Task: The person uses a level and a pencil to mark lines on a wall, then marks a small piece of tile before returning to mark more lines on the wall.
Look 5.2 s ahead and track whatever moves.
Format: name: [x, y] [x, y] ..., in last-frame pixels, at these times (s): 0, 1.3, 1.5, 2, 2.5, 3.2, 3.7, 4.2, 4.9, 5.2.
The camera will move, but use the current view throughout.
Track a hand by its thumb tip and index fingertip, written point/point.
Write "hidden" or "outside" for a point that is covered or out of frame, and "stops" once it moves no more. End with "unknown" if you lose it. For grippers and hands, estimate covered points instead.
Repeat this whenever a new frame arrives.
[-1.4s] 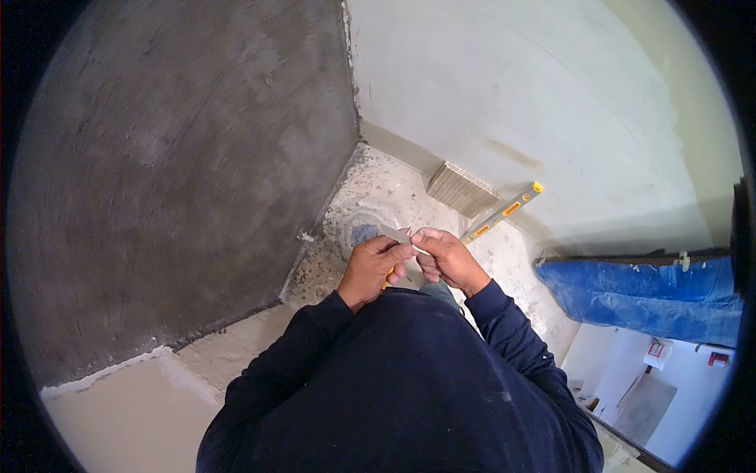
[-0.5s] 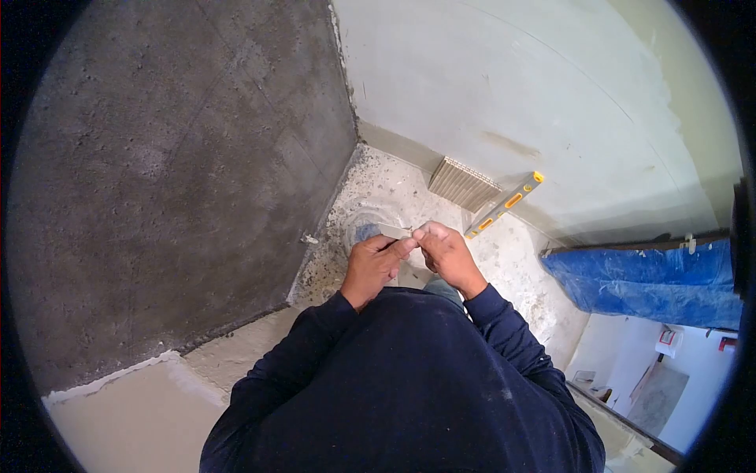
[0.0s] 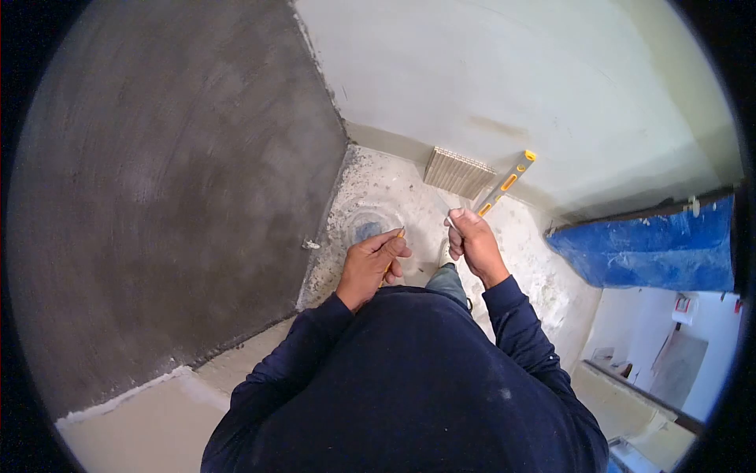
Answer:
grey and yellow spirit level: [506, 184] [506, 184] [506, 184] [504, 185] [501, 187] [481, 165] [442, 87] [447, 64] [442, 45] [440, 40]
yellow pencil: [395, 246] [573, 348] [539, 251] [411, 193] [443, 164] [459, 201] [474, 84] [468, 55] [586, 134] [583, 131]
left hand: [400, 241]/[403, 234] [572, 351]/[584, 351] [629, 381]/[679, 388] [426, 191]/[418, 174] [455, 153]/[444, 154] [463, 147]/[459, 161] [459, 43]/[462, 48] [448, 12]/[452, 29] outside/[434, 15] outside/[435, 6]
right hand: [455, 211]/[449, 224] [458, 322]/[462, 314] [473, 262]/[472, 262] [522, 168]/[527, 163] [528, 161]/[529, 150] [559, 122]/[561, 126] [587, 107]/[578, 114] [471, 61]/[472, 61] [601, 119]/[593, 118] [587, 95]/[579, 94]

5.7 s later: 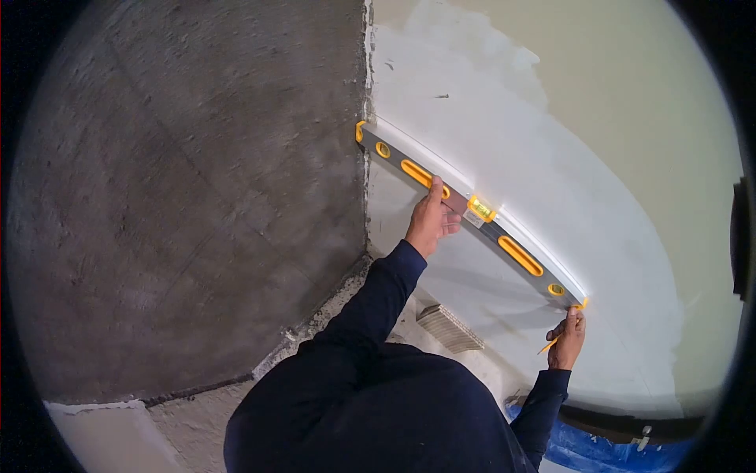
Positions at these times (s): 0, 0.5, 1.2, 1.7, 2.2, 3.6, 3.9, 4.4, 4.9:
grey and yellow spirit level: [476, 213] [476, 206] [471, 199] [471, 195] [469, 194] [468, 191] [466, 189] [464, 189] [459, 178]
yellow pencil: [550, 344] [550, 338] [549, 332] [547, 330] [546, 325] [543, 322] [550, 322] [477, 195] [400, 126]
left hand: [436, 179]/[450, 197] [438, 174]/[444, 186] [434, 170]/[444, 179] [434, 167]/[444, 178] [432, 165]/[442, 176] [430, 162]/[442, 172] [429, 162]/[439, 172] [430, 163]/[437, 170] [423, 161]/[432, 165]
right hand: [576, 307]/[569, 310] [578, 302]/[571, 304] [576, 294]/[569, 297] [573, 292]/[568, 293] [571, 290]/[569, 292] [565, 285]/[566, 287] [576, 294]/[577, 294] [493, 197]/[488, 192] [406, 133]/[407, 128]

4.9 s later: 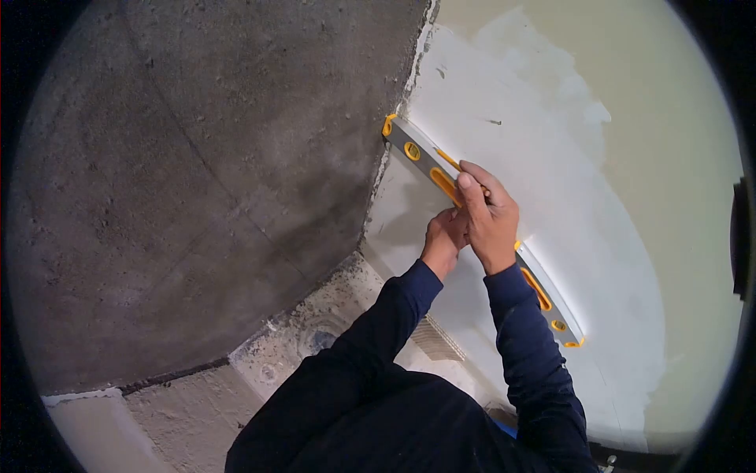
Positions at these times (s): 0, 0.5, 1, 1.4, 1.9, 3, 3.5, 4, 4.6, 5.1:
yellow pencil: [457, 167] [485, 257] [539, 380] [538, 375] [539, 375] [542, 375] [514, 391] [520, 261] [415, 130] [430, 145]
right hand: [464, 180]/[464, 169] [532, 235]/[511, 251] [574, 339]/[569, 343] [574, 334]/[569, 338] [574, 334]/[569, 337] [585, 339]/[570, 341] [537, 359]/[534, 355] [507, 297]/[508, 274] [418, 140]/[420, 135] [429, 156]/[440, 165]

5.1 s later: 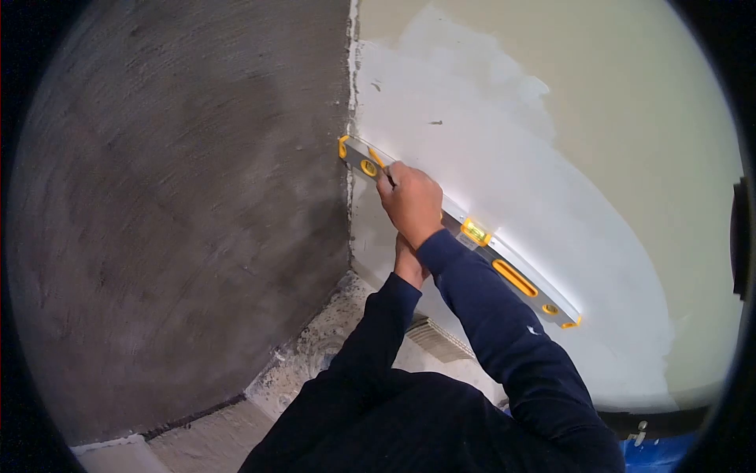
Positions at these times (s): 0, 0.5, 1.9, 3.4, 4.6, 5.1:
grey and yellow spirit level: [470, 236] [470, 236] [466, 233] [469, 236] [465, 241] [415, 361]
yellow pencil: [380, 163] [480, 237] [591, 345] [483, 246] [478, 296] [556, 425]
left hand: [422, 217]/[431, 214] [430, 206]/[441, 212] [433, 207]/[442, 212] [425, 205]/[436, 212] [429, 212]/[437, 214] [380, 362]/[384, 353]
right hand: [382, 174]/[395, 181] [485, 258]/[491, 261] [587, 368]/[588, 368] [492, 269]/[498, 267] [502, 309]/[500, 310] [567, 429]/[560, 429]

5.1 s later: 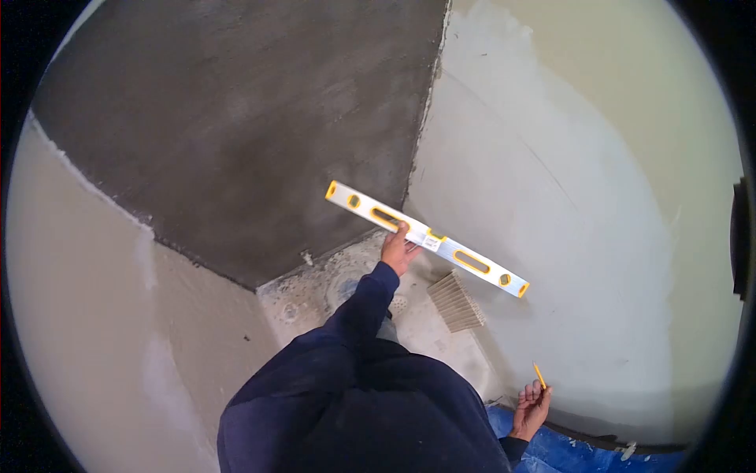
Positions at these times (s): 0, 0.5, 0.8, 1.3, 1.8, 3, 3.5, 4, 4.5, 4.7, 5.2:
grey and yellow spirit level: [431, 240] [321, 236] [284, 205] [277, 132] [284, 126] [282, 124] [285, 123] stops
yellow pencil: [540, 377] [474, 352] [437, 311] [390, 150] [389, 128] [389, 125] stops
left hand: [403, 222]/[409, 225] [282, 244]/[289, 240] [249, 222]/[257, 214] [246, 149]/[253, 144] [252, 143]/[259, 139] [255, 133]/[259, 135] [257, 130]/[262, 132] [260, 126]/[264, 131] [263, 122]/[269, 127] [270, 119]/[281, 119] [302, 108]/[298, 116]
right hand: [550, 387]/[543, 385] [492, 337]/[485, 328] [443, 275]/[437, 271] [385, 99]/[385, 112] [387, 81]/[384, 94] [387, 80]/[386, 93] stops

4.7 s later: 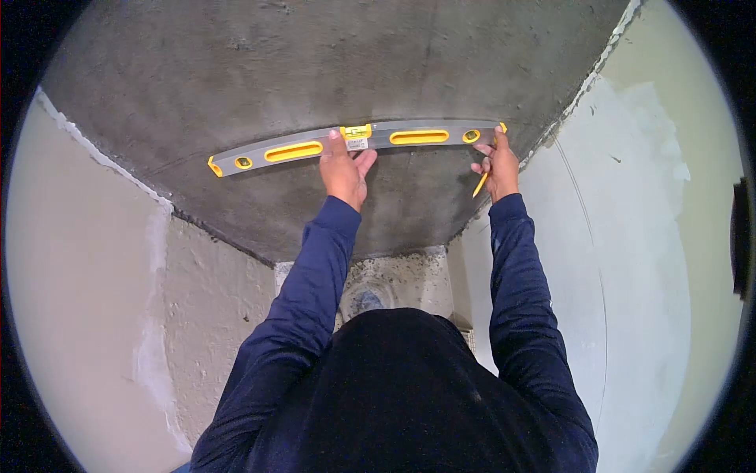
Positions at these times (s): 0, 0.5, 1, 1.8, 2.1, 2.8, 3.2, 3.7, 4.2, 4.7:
left hand: [334, 134]/[347, 133] [380, 131]/[370, 134] [382, 130]/[379, 133] [386, 131]/[382, 131] [387, 130]/[378, 132] [392, 130]/[391, 135] [397, 130]/[390, 134] stops

